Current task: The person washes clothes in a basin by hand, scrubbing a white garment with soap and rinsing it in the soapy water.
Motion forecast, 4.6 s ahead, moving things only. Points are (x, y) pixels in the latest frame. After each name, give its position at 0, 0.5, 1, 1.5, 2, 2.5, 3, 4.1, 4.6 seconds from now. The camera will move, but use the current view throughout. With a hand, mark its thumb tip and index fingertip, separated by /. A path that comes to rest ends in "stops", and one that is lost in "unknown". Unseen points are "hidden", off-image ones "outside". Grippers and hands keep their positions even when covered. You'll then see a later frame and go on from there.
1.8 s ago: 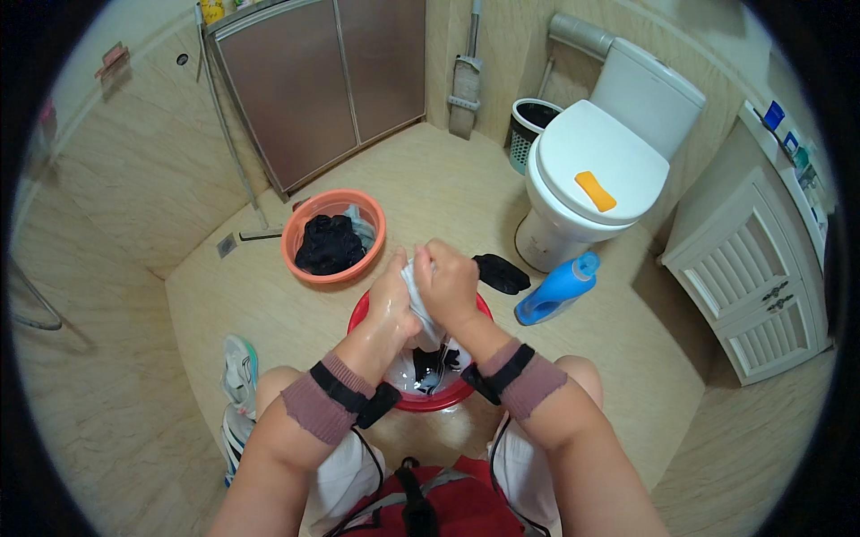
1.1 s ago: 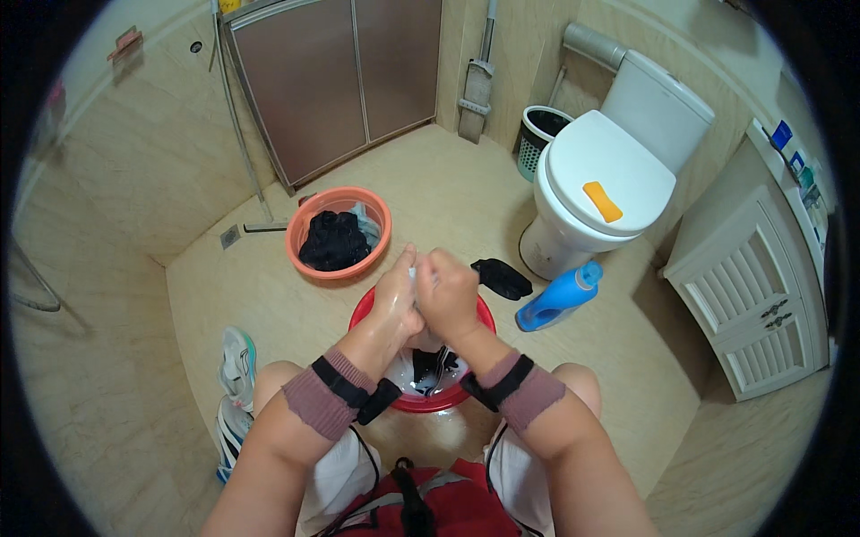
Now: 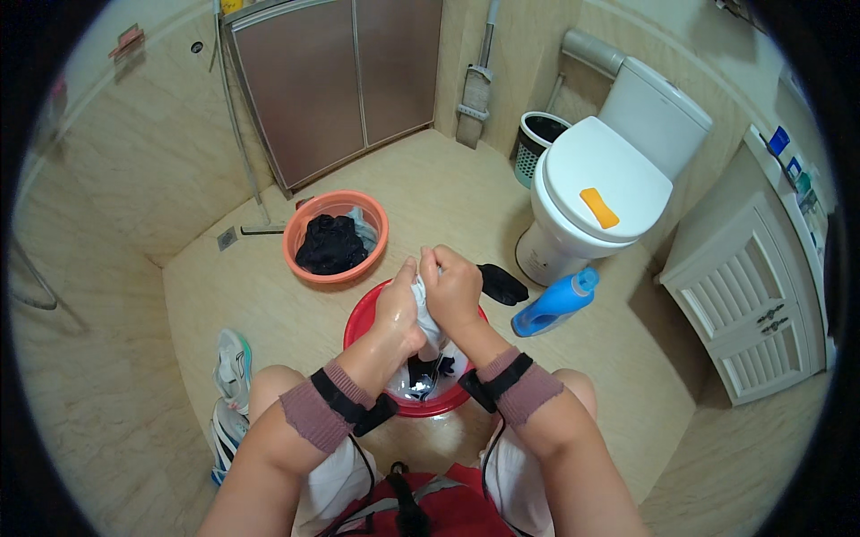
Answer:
white garment with black striped trim: (427, 329) (393, 336) (421, 331) (428, 316) (400, 333) (445, 313) (432, 309) (420, 330) (414, 299)
left hand: (407, 249)/(419, 267) (391, 249)/(397, 267) (409, 251)/(423, 268) (410, 243)/(430, 255) (396, 252)/(408, 272) (430, 246)/(445, 257) (403, 236)/(422, 248) (401, 247)/(419, 258) (370, 224)/(396, 232)
right hand: (418, 262)/(429, 273) (390, 290)/(400, 298) (420, 265)/(427, 277) (435, 253)/(437, 265) (390, 281)/(401, 292) (441, 248)/(446, 262) (445, 236)/(433, 256) (409, 274)/(421, 282) (403, 272)/(418, 243)

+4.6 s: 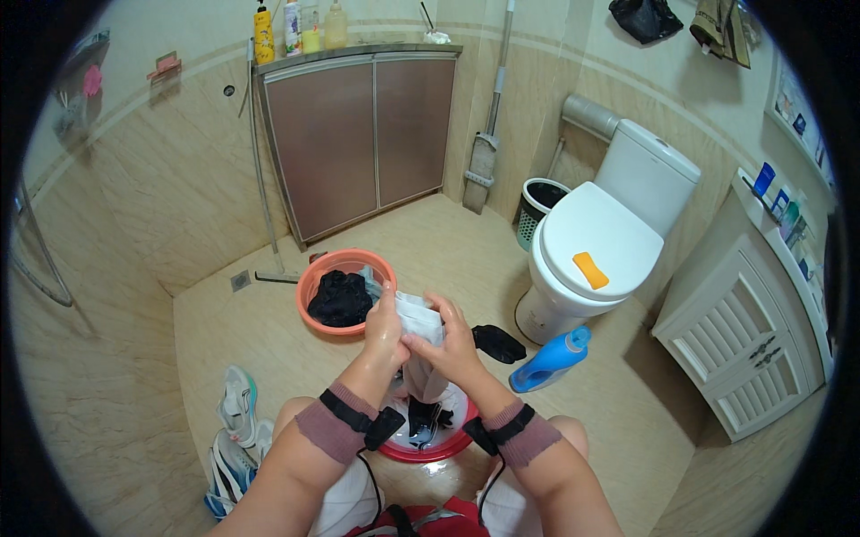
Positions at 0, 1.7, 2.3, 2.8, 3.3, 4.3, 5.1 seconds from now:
white garment with black striped trim: (422, 352) (452, 357) (441, 364) (428, 354) (431, 379) (430, 378) (440, 380)
left hand: (386, 284)/(408, 292) (437, 328)/(454, 348) (427, 313)/(441, 321) (403, 301)/(425, 311) (420, 305)/(458, 315) (417, 309)/(432, 319) (420, 305)/(451, 313)
right hand: (414, 327)/(428, 303) (453, 312)/(463, 306) (438, 315)/(449, 322) (439, 312)/(437, 316) (425, 324)/(435, 318) (423, 332)/(434, 337) (438, 324)/(447, 324)

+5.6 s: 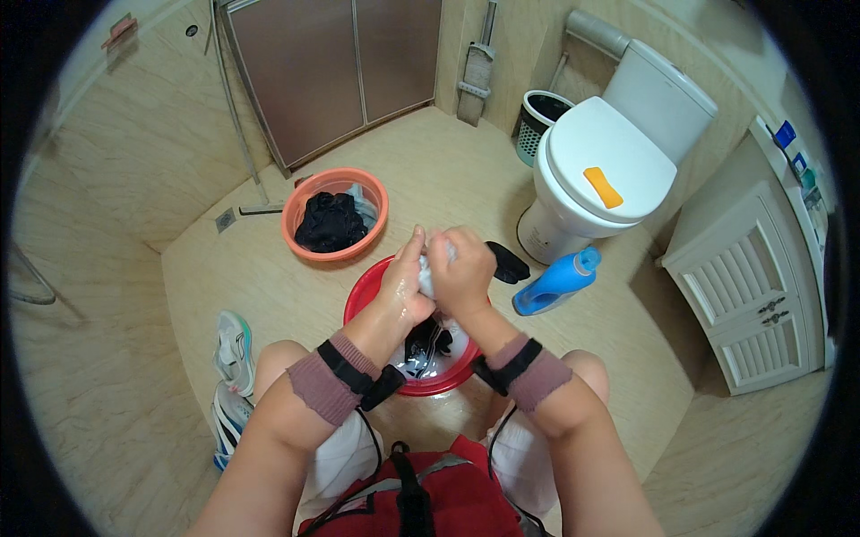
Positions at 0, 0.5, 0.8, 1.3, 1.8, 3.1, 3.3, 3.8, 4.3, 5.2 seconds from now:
white garment with black striped trim: (429, 298) (418, 311) (447, 272) (427, 261) (405, 273) (446, 259) (443, 268) (429, 302) (429, 280) (397, 268)
left hand: (412, 228)/(433, 238) (410, 228)/(422, 245) (446, 238)/(450, 250) (441, 238)/(444, 223) (380, 206)/(377, 189) (401, 210)/(416, 214) (409, 212)/(425, 215) (418, 237)/(426, 231) (418, 237)/(435, 230) (384, 202)/(377, 185)
right hand: (427, 244)/(437, 251) (412, 261)/(422, 266) (490, 199)/(483, 219) (437, 254)/(453, 197) (406, 291)/(412, 245) (448, 245)/(451, 209) (442, 262)/(434, 220) (423, 253)/(429, 246) (438, 233)/(445, 229) (406, 306)/(393, 255)

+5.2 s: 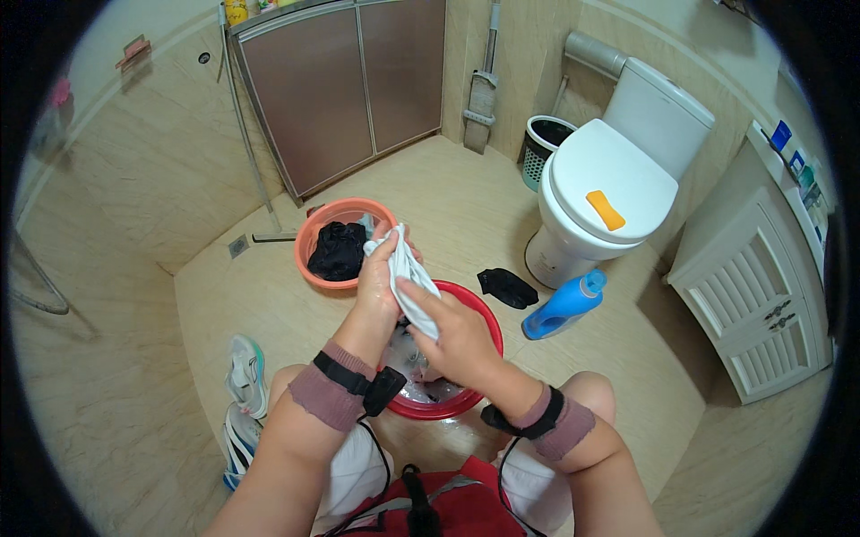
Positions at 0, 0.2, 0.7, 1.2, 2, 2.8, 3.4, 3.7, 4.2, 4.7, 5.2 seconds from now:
white garment with black striped trim: (410, 295) (437, 323) (444, 306) (444, 294) (434, 323) (444, 295) (449, 310) (447, 313) (450, 294) (448, 301) (419, 276)
left hand: (396, 232)/(390, 216) (415, 249)/(429, 257) (421, 250)/(444, 260) (401, 237)/(438, 243) (430, 271)/(434, 265) (394, 233)/(420, 236) (423, 256)/(450, 267) (425, 255)/(450, 265) (390, 228)/(439, 229) (442, 248)/(458, 251) (377, 218)/(395, 217)
right hand: (419, 332)/(406, 284) (425, 296)/(431, 279) (443, 262)/(449, 255) (456, 248)/(455, 248) (419, 301)/(430, 286) (454, 248)/(446, 252) (439, 270)/(452, 262) (442, 271)/(451, 262) (469, 243)/(463, 252) (443, 271)/(455, 238) (436, 311)/(442, 266)

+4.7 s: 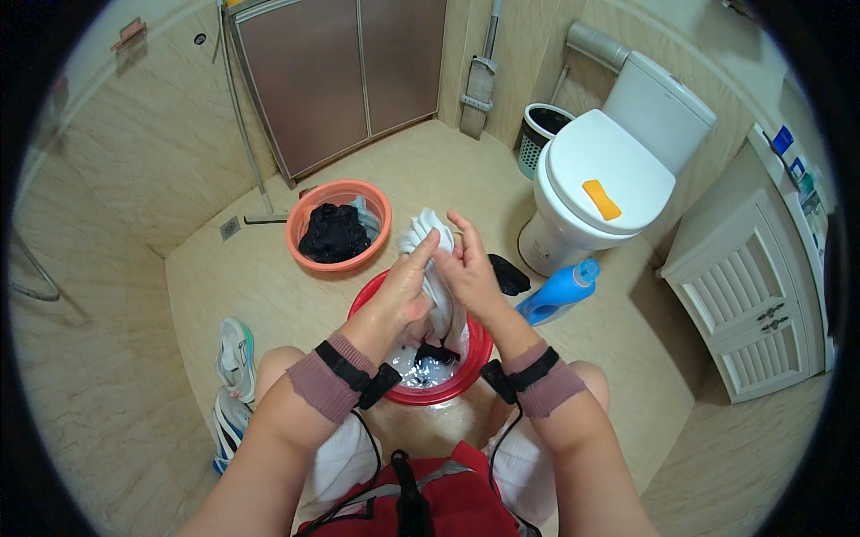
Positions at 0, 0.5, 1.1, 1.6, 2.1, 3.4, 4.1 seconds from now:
white garment with black striped trim: (438, 285) (409, 258) (406, 288) (432, 287) (436, 295) (421, 280) (431, 288)
left hand: (433, 231)/(449, 235) (368, 199)/(386, 199) (415, 255)/(420, 247) (422, 249)/(433, 240) (427, 238)/(449, 242) (425, 247)/(431, 246) (426, 240)/(458, 251)
right hand: (433, 254)/(446, 221) (426, 295)/(432, 249) (390, 300)/(398, 287) (441, 242)/(449, 238) (440, 248)/(437, 234) (435, 246)/(441, 246) (447, 237)/(440, 237)

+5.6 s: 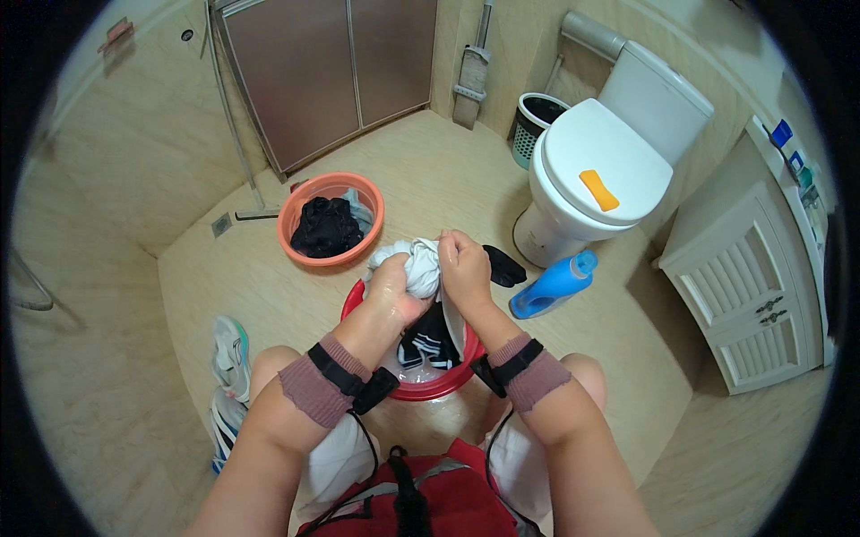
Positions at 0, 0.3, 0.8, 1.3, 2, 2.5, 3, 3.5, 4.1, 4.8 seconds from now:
white garment with black striped trim: (419, 285) (416, 278) (438, 267) (419, 272) (412, 257) (423, 274) (419, 268) (421, 258) (424, 264) (414, 257)
left hand: (409, 248)/(420, 242) (399, 252)/(413, 246) (421, 267)/(434, 274) (398, 217)/(438, 237) (411, 251)/(424, 250) (410, 242)/(413, 228) (412, 229)/(426, 228) (384, 208)/(432, 217) (412, 242)/(423, 232) (400, 230)/(411, 217)
right hand: (441, 234)/(439, 242) (436, 255)/(425, 289) (447, 243)/(445, 227) (416, 281)/(415, 244) (394, 275)/(405, 271) (418, 257)/(436, 233) (424, 303)/(417, 247) (422, 314)/(410, 271) (432, 235)/(441, 238) (417, 294)/(422, 228)

